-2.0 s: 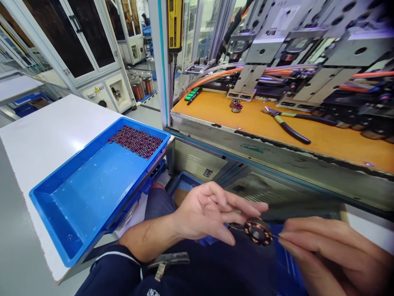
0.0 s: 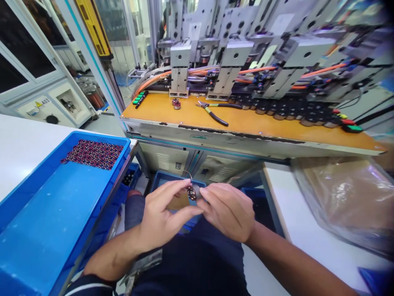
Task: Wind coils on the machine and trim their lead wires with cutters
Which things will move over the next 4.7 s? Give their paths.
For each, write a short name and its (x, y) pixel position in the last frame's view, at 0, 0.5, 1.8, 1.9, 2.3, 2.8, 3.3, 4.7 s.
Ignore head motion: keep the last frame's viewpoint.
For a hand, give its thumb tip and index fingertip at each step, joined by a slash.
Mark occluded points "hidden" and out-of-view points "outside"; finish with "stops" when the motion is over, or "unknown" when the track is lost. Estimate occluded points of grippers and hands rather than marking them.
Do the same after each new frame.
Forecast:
copper-wound stator coil: (193, 192) (193, 195) (169, 186) (162, 183) (164, 181) (173, 185) (171, 183) (170, 187)
cutters with green and black handles: (212, 110) (212, 110) (207, 106) (206, 107) (225, 148) (199, 215) (198, 212) (202, 212)
left hand: (200, 213)/(195, 186) (197, 206)/(198, 191) (168, 194)/(174, 189) (163, 192)/(168, 185) (166, 189)/(168, 181) (172, 193)/(177, 186) (171, 192)/(175, 184) (170, 200)/(159, 186)
right hand: (200, 199)/(197, 199) (205, 199)/(201, 201) (200, 112)/(207, 103) (199, 115)/(208, 112) (227, 161)/(220, 145) (205, 240)/(193, 201) (203, 236)/(190, 198) (208, 235)/(193, 199)

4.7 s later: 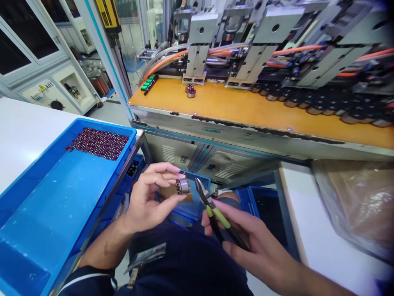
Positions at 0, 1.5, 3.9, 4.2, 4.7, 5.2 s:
red-wound stator coil: (190, 89) (190, 89) (190, 89) (190, 89) (178, 87) (178, 162)
cutters with green and black handles: (215, 214) (215, 209) (218, 98) (223, 94) (220, 88) (231, 97)
left hand: (181, 199)/(171, 185) (173, 198)/(168, 179) (67, 134)/(60, 133) (161, 100)/(155, 87) (186, 85)/(173, 74) (187, 171)/(174, 140)
right hand: (222, 239)/(209, 201) (220, 233)/(203, 200) (218, 101)/(223, 97) (217, 101)/(222, 97) (218, 96)/(223, 90) (237, 144)/(242, 116)

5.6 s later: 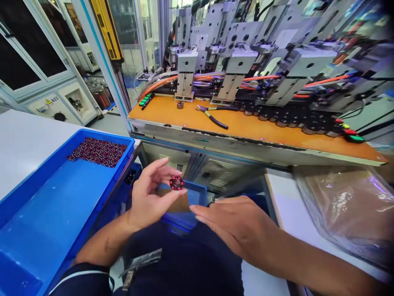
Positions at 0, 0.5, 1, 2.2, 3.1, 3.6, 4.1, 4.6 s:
red-wound stator coil: (177, 183) (176, 184) (183, 193) (185, 204) (185, 211) (187, 216) (185, 208) (185, 212)
left hand: (185, 193)/(169, 159) (184, 194)/(168, 160) (189, 203)/(174, 166) (187, 214)/(189, 197) (186, 220)/(190, 204) (187, 224)/(192, 209) (183, 220)/(186, 200) (184, 227)/(189, 200)
right hand: (204, 214)/(194, 213) (197, 252)/(184, 241) (192, 197)/(197, 204) (201, 196)/(208, 210) (198, 210)/(207, 216) (179, 194)/(184, 200) (190, 201)/(194, 210) (194, 207)/(196, 219)

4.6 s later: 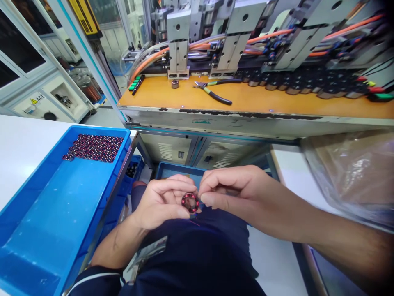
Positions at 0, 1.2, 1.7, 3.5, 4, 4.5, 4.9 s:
red-wound stator coil: (191, 202) (190, 206) (194, 201) (189, 205) (188, 189) (192, 184) (201, 191)
left hand: (191, 220)/(194, 190) (188, 222)/(198, 201) (194, 215)/(203, 195) (173, 216)/(173, 193) (184, 219)/(174, 197) (190, 194)/(190, 183) (177, 188)/(185, 178)
right hand: (200, 196)/(204, 210) (207, 209)/(197, 205) (210, 201)/(205, 206) unknown

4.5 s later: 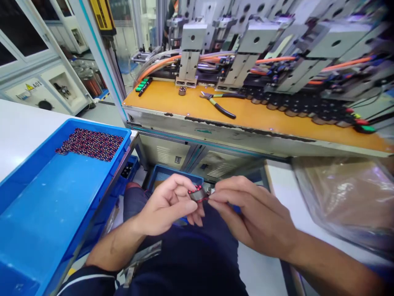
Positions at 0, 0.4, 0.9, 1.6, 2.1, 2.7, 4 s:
red-wound stator coil: (198, 194) (208, 203) (202, 191) (199, 189) (204, 183) (202, 191) (180, 181)
left hand: (195, 204)/(194, 193) (184, 198)/(190, 187) (205, 209)/(188, 199) (199, 206)/(195, 192) (202, 201)/(198, 172) (203, 204)/(208, 186) (180, 192)/(187, 185)
right hand: (214, 198)/(210, 202) (217, 197)/(212, 204) (221, 187)/(222, 196) (203, 200)/(194, 197) (209, 187)/(211, 182) (214, 198)/(211, 201) (208, 108)/(213, 99)

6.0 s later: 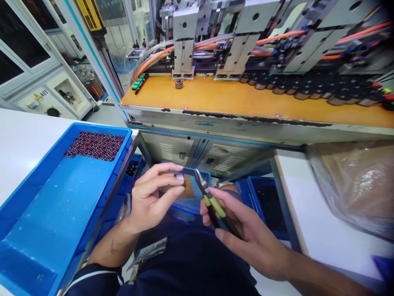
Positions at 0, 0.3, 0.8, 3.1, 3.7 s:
red-wound stator coil: (180, 179) (180, 182) (180, 184) (68, 162) hidden
cutters with green and black handles: (212, 204) (217, 209) (208, 210) hidden (224, 79)
left hand: (180, 189)/(184, 184) (179, 193)/(163, 178) (179, 195)/(165, 178) (75, 153)/(69, 152) (170, 81)/(165, 76)
right hand: (216, 227)/(207, 192) (228, 236)/(215, 196) (222, 239)/(206, 197) unknown

